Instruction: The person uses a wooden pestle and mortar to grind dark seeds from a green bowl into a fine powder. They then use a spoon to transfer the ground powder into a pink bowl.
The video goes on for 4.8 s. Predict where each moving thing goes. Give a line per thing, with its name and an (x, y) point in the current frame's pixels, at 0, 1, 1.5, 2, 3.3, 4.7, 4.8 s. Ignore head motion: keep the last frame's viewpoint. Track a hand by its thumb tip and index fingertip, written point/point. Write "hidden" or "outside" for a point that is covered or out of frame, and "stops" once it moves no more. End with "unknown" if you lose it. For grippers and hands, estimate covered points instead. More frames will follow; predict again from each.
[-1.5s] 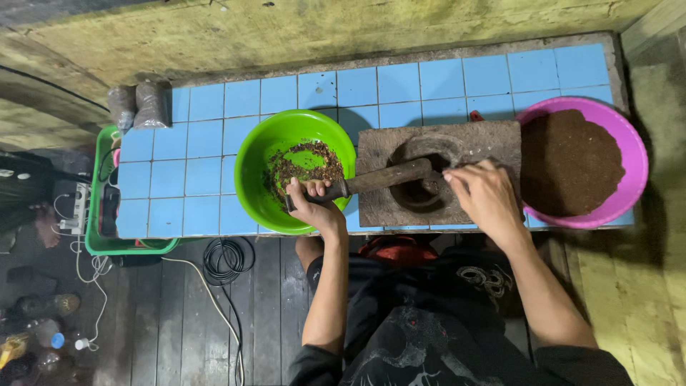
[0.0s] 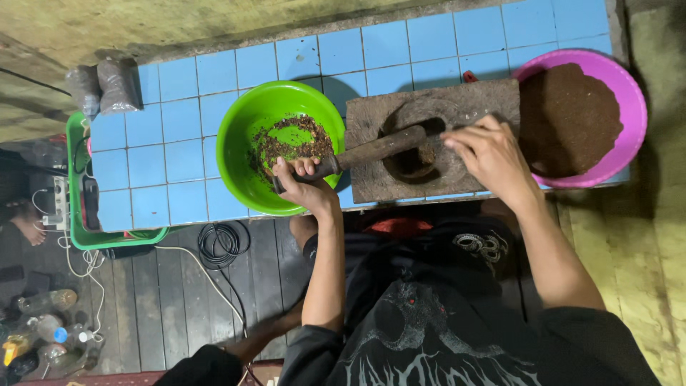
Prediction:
metal spoon: (442, 136) (445, 155) (441, 143) (447, 147) (454, 145) (445, 150) (443, 152)
right hand: (452, 147)/(446, 142) (455, 157)/(451, 157) (451, 151)/(448, 150) (455, 147)/(453, 149) (461, 147)/(461, 147) (451, 160)/(451, 160) (450, 157)/(449, 157)

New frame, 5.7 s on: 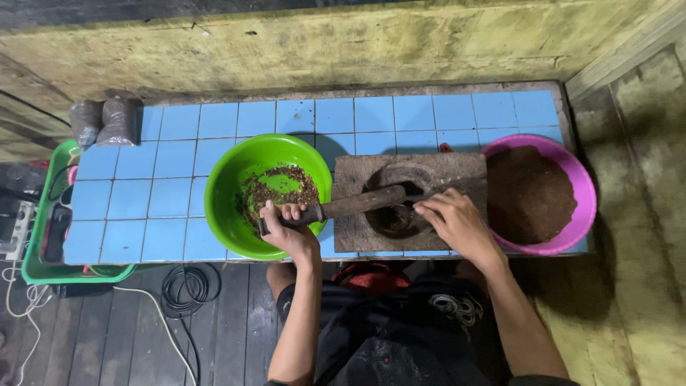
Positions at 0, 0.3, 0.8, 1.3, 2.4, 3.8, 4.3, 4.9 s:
wooden pestle: (336, 208) (335, 209) (334, 209) (334, 209) (337, 209) (336, 210) (337, 211) (365, 209)
metal spoon: (415, 204) (413, 204) (414, 204) (413, 205) (418, 216) (408, 204) (424, 214) (453, 205)
left hand: (267, 202)/(277, 219) (269, 203)/(278, 219) (267, 202)/(279, 220) (268, 202)/(278, 222) (267, 204)/(282, 222) (265, 209)/(282, 225) (262, 195)/(283, 217) (358, 179)/(359, 212)
right hand: (419, 210)/(416, 211) (420, 208)/(418, 210) (420, 209)/(417, 209) (419, 211)/(415, 209) (425, 219)/(424, 219) (407, 221)/(404, 212) (430, 222)/(428, 221) (479, 193)/(467, 207)

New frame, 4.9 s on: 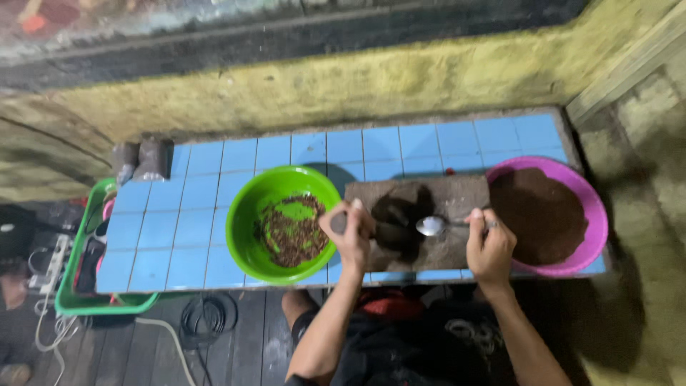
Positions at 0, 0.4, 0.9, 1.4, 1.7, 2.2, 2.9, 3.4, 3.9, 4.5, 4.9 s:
wooden pestle: (370, 227) (376, 231) (375, 229) (387, 225) (387, 223) (391, 224) (390, 228) (394, 230) stops
left hand: (362, 200)/(364, 230) (369, 207)/(367, 237) (371, 207)/(368, 236) (383, 204)/(388, 231) (381, 201)/(382, 230) (386, 203)/(386, 231) (385, 209)/(387, 239) (391, 212)/(392, 243) (393, 210)/(391, 240) (394, 211)/(392, 238) (388, 217)/(391, 242)

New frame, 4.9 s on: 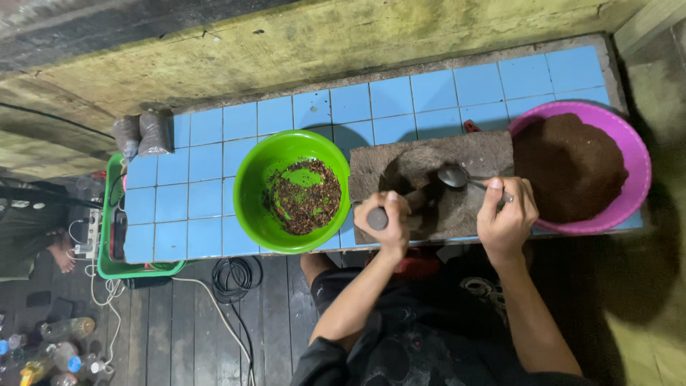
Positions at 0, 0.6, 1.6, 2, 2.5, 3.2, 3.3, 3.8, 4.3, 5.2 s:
left hand: (394, 190)/(398, 216) (394, 183)/(401, 213) (398, 169)/(408, 193) (382, 183)/(387, 215) (389, 179)/(395, 209) (404, 176)/(409, 205) (397, 175)/(405, 202) (393, 177)/(401, 204) (391, 179)/(399, 207) (390, 179)/(395, 207)

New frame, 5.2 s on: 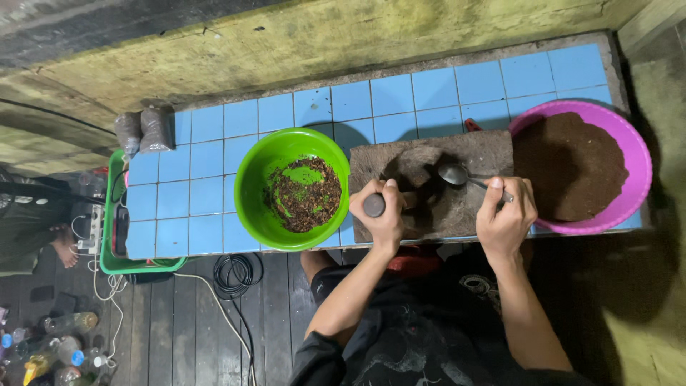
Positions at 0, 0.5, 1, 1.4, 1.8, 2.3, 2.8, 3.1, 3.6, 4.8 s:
wooden pestle: (400, 200) (410, 198) (400, 190) (406, 193) (416, 193) (410, 200) (412, 202) (391, 195) (396, 185) (397, 194)
left hand: (390, 179)/(395, 207) (404, 177)/(409, 203) (393, 168)/(398, 197) (397, 174)/(399, 203) (412, 177)/(410, 205) (404, 183)/(405, 212) (413, 189)/(407, 217) (388, 172)/(388, 201) (399, 155)/(395, 182) (387, 173)/(394, 203)

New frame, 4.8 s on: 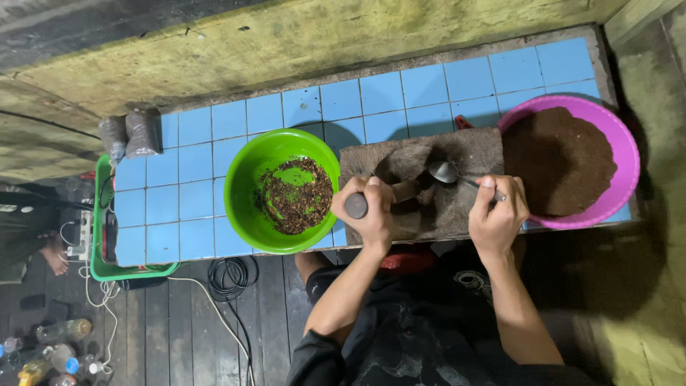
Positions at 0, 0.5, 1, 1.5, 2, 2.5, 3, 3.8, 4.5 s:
wooden pestle: (387, 196) (393, 194) (393, 189) (393, 198) (401, 196) (396, 202) (389, 196) (401, 192) (399, 192)
left hand: (377, 176)/(385, 206) (387, 170)/(394, 197) (387, 161)/(393, 191) (385, 173)/(392, 200) (392, 173)/(399, 199) (389, 183)/(397, 205) (382, 174)/(388, 205) (390, 170)/(396, 195) (388, 172)/(393, 198)

